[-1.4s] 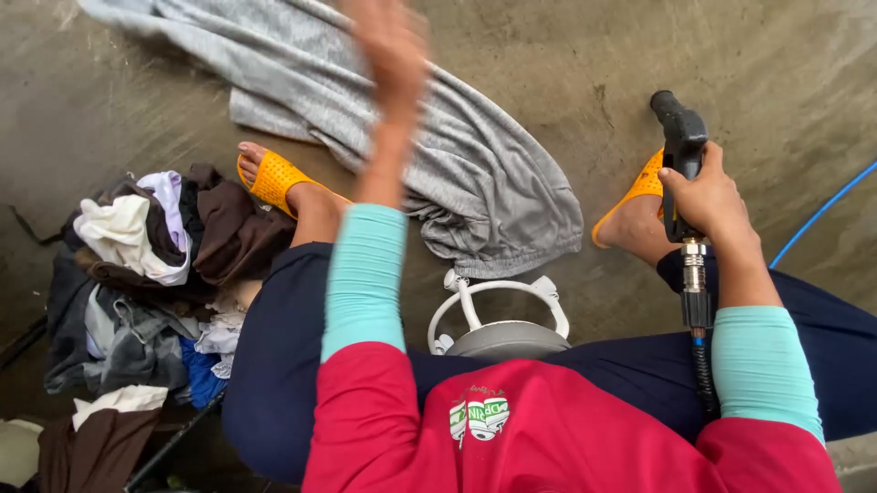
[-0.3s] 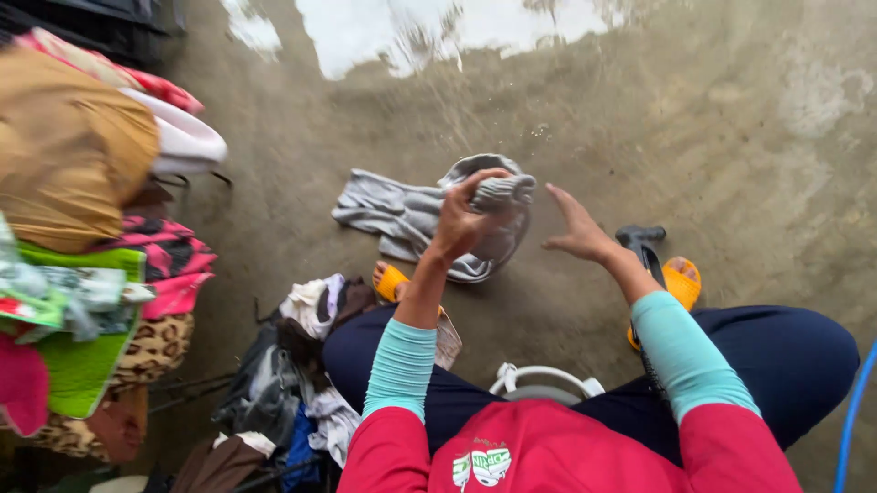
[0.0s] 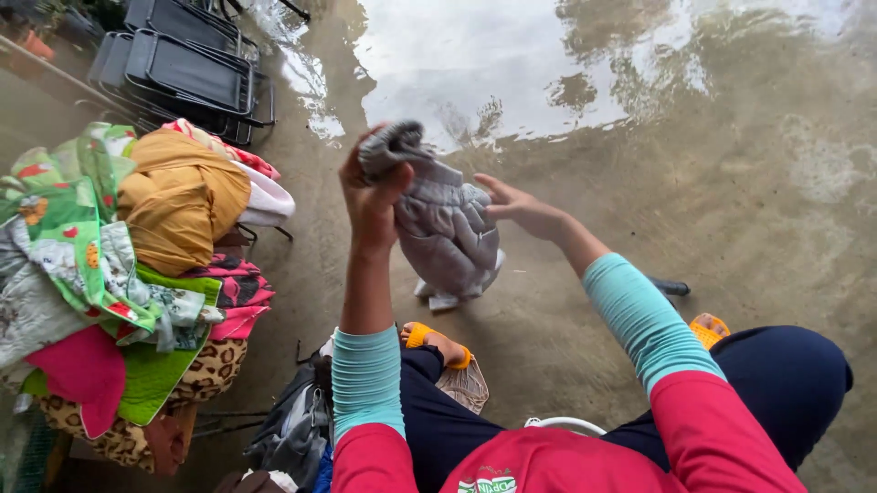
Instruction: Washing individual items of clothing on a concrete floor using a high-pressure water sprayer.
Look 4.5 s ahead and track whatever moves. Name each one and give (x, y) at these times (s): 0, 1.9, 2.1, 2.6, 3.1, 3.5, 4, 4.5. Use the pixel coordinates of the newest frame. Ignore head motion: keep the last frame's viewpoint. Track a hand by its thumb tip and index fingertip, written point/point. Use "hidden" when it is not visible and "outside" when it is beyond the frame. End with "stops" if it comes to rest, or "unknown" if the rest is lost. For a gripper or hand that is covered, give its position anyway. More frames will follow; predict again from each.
gray sweatpants: (444, 230) outside (466, 122) (482, 221) (482, 221) (473, 230) (473, 238) (468, 242)
black pressure washer spray gun: (669, 288) (669, 288) (669, 288) (669, 288) (628, 264) (540, 239) (524, 328) (512, 315)
left hand: (418, 168)/(398, 127) outside (354, 200)/(348, 192) (445, 300)/(445, 282) (439, 295)/(440, 279) (446, 297)/(446, 276) stops

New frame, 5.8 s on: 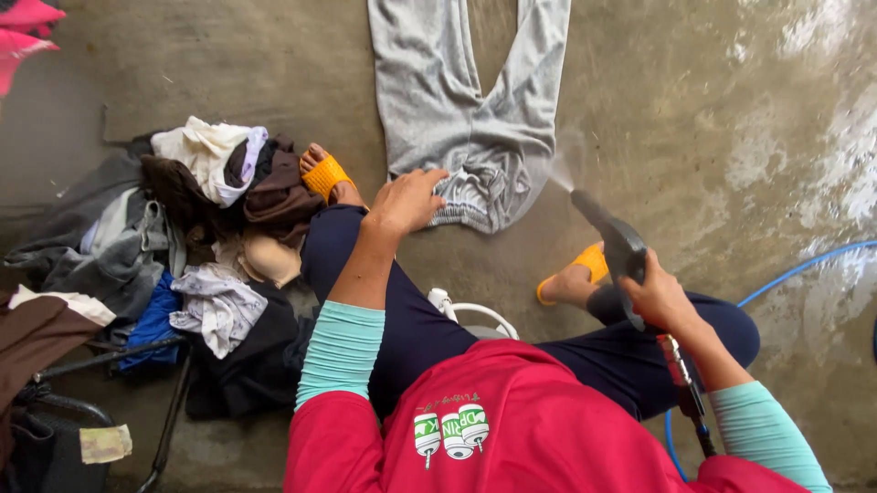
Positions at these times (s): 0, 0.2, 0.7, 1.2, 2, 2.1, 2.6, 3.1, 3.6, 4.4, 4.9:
gray sweatpants: (473, 112) (473, 116) (473, 116) (474, 113) (476, 110) (477, 113) (473, 103) (472, 130) (473, 126) (476, 134) (477, 125)
black pressure washer spray gun: (619, 246) (603, 269) (566, 281) (535, 281) (551, 287) (568, 283) (573, 205) (590, 216) (601, 215) (546, 197) (518, 191)
left hand: (441, 200)/(446, 176) (437, 203)/(442, 180) (430, 203)/(435, 179) (429, 203)/(434, 178) (429, 206)/(432, 182) (435, 210)/(433, 192) (488, 210)/(483, 210) (504, 211)/(489, 200) (526, 188)/(526, 186) (527, 222)/(529, 205) (521, 225)/(510, 210)
right hand: (616, 285)/(634, 258) (600, 295)/(610, 266) (565, 297)/(573, 257) (542, 294)/(548, 254) (556, 294)/(561, 256) (564, 292)/(572, 256) (593, 270)/(613, 242) (606, 272)/(626, 266) (612, 269)/(631, 266) (575, 253)/(590, 221) (558, 249)/(567, 221)

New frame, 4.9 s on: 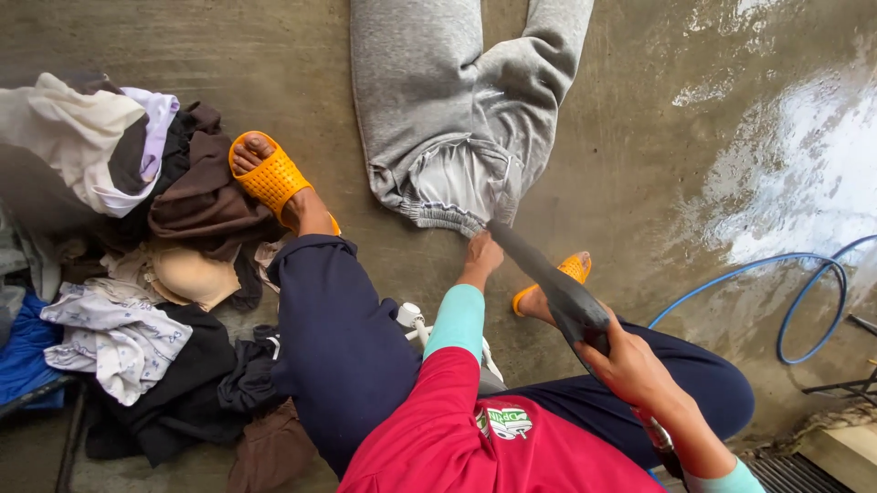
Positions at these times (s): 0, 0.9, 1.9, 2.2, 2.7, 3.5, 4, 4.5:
gray sweatpants: (460, 93) (467, 99) (473, 96) (477, 112) (477, 122) (482, 125) (470, 130) (461, 133)
black pressure washer spray gun: (567, 299) (565, 292) (593, 287) (558, 289) (521, 290) (599, 290) (643, 301) (624, 305)
left hand: (500, 243)/(489, 219) (398, 202)/(396, 200) (449, 221)/(455, 209) (459, 242)/(461, 237) (467, 259)/(469, 256) (498, 254)/(509, 240) (497, 258)/(497, 240) (502, 261)/(501, 259)
right hand: (584, 352)/(595, 307) (580, 340)/(589, 301) (602, 342)/(612, 317) (575, 343)/(586, 297) (540, 335)/(548, 293) (610, 335)/(622, 308) (641, 343)/(647, 350) (630, 335)/(639, 343)

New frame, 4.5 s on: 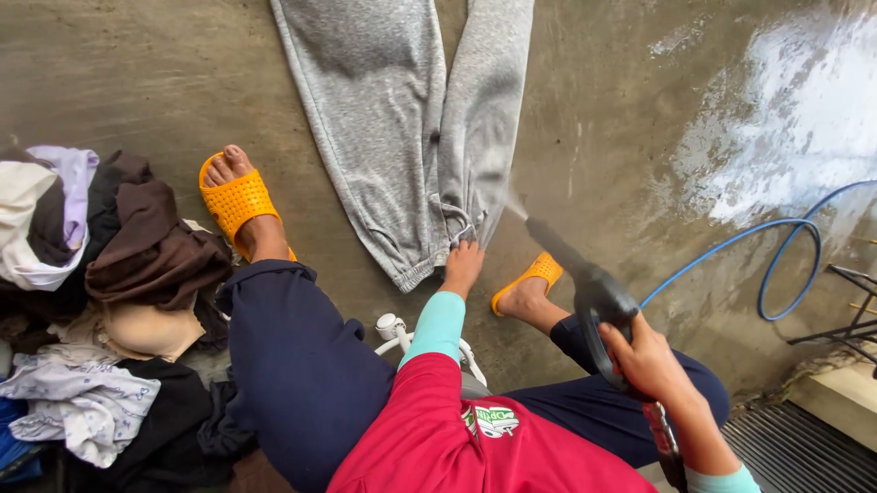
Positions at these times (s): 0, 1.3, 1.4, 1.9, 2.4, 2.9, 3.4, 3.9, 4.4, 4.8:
gray sweatpants: (418, 130) (417, 149) (413, 144) (422, 148) (420, 149) (423, 151) (417, 158) (421, 151) (433, 149) (431, 154)
black pressure washer spray gun: (598, 299) (550, 286) (536, 284) (548, 260) (543, 246) (508, 261) (492, 230) (539, 213) (552, 213) (583, 181)
left hand: (478, 256)/(478, 254) (472, 269)/(474, 246) (470, 270)/(469, 250) (475, 268)/(467, 268) (475, 257)/(468, 242) (464, 258)/(452, 237) (444, 252)/(446, 246) (456, 267)/(451, 263) (457, 295)/(448, 279) (457, 307)/(448, 290)
right hand: (606, 330)/(616, 335) (564, 322)/(579, 298) (553, 320)/(564, 291) (554, 301)/(570, 282) (545, 295)/(566, 267) (523, 308)/(537, 273) (504, 281)/(519, 228) (546, 258)/(564, 238) (560, 249)/(578, 249) (589, 240)/(598, 219)

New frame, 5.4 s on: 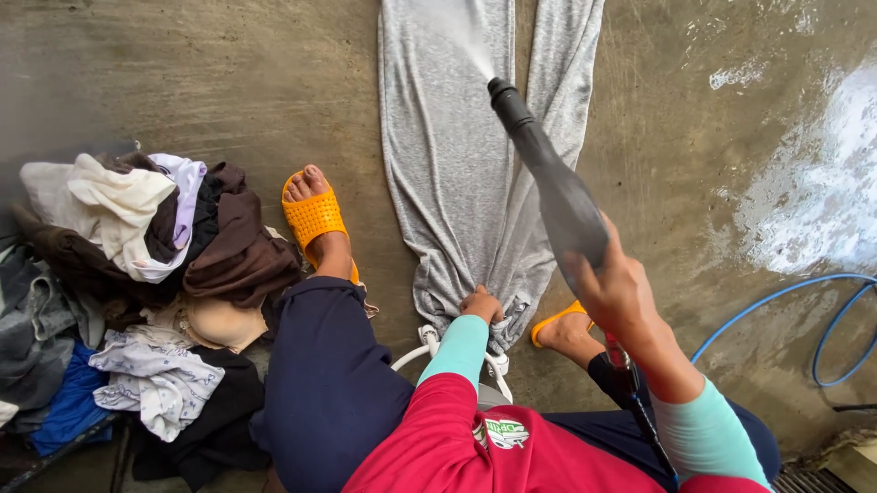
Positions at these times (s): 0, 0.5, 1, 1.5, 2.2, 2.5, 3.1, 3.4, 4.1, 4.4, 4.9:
gray sweatpants: (477, 171) (471, 172) (482, 181) (516, 192) (519, 183) (520, 183) (477, 220) (465, 204) (442, 157) (441, 174) (438, 195)
black pressure washer spray gun: (565, 205) (522, 189) (538, 214) (569, 231) (576, 209) (584, 219) (639, 236) (663, 257) (623, 282) (641, 254) (606, 269)
left hand: (489, 316)/(481, 297) (488, 310)/(481, 299) (435, 177)/(404, 158) (511, 259)/(508, 240) (523, 246)/(514, 244) (516, 252)/(509, 252) (384, 184)/(359, 180) (523, 219)/(514, 188) (520, 209)/(508, 169) (513, 252)/(520, 240) (537, 301)/(543, 295)
right hand: (566, 262)/(589, 217) (525, 239)/(544, 200) (543, 254)/(559, 217) (571, 264)/(590, 232) (580, 256)/(601, 218) (591, 251)/(605, 237) (642, 274)/(650, 287) (660, 296)/(665, 315) (635, 335)/(647, 302) (639, 303)/(651, 286) (610, 307)/(624, 290)

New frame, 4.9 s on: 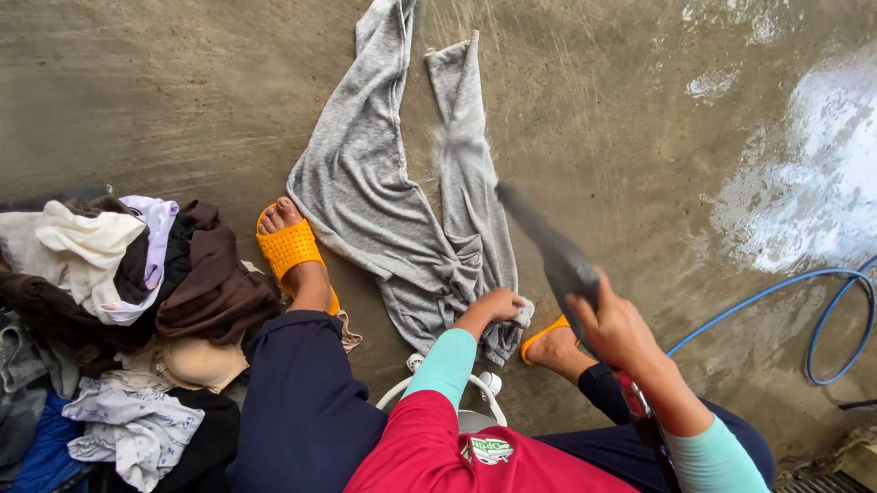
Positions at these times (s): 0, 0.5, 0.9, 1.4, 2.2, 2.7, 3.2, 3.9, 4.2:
gray sweatpants: (408, 216) (415, 203) (404, 192) (403, 187) (398, 194) (396, 195) (388, 185) (390, 171) (329, 166)
black pressure washer spray gun: (565, 266) (604, 257) (636, 267) (566, 251) (547, 229) (584, 267) (580, 321) (541, 319) (537, 265)
left hand: (518, 308)/(523, 301) (467, 183)/(448, 155) (402, 174)/(389, 155) (400, 192)/(373, 173) (400, 194)/(384, 176) (415, 165)/(402, 148) (445, 216)/(434, 205) (464, 282)/(469, 275) (423, 263)/(413, 248)
right hand: (573, 302)/(586, 284) (608, 296)/(617, 316) (643, 322)/(643, 331) (572, 305)/(588, 274) (552, 280)/(563, 263) (594, 319)/(602, 331) (599, 374)/(610, 330) (570, 374)/(577, 343) (530, 298)/(543, 272)

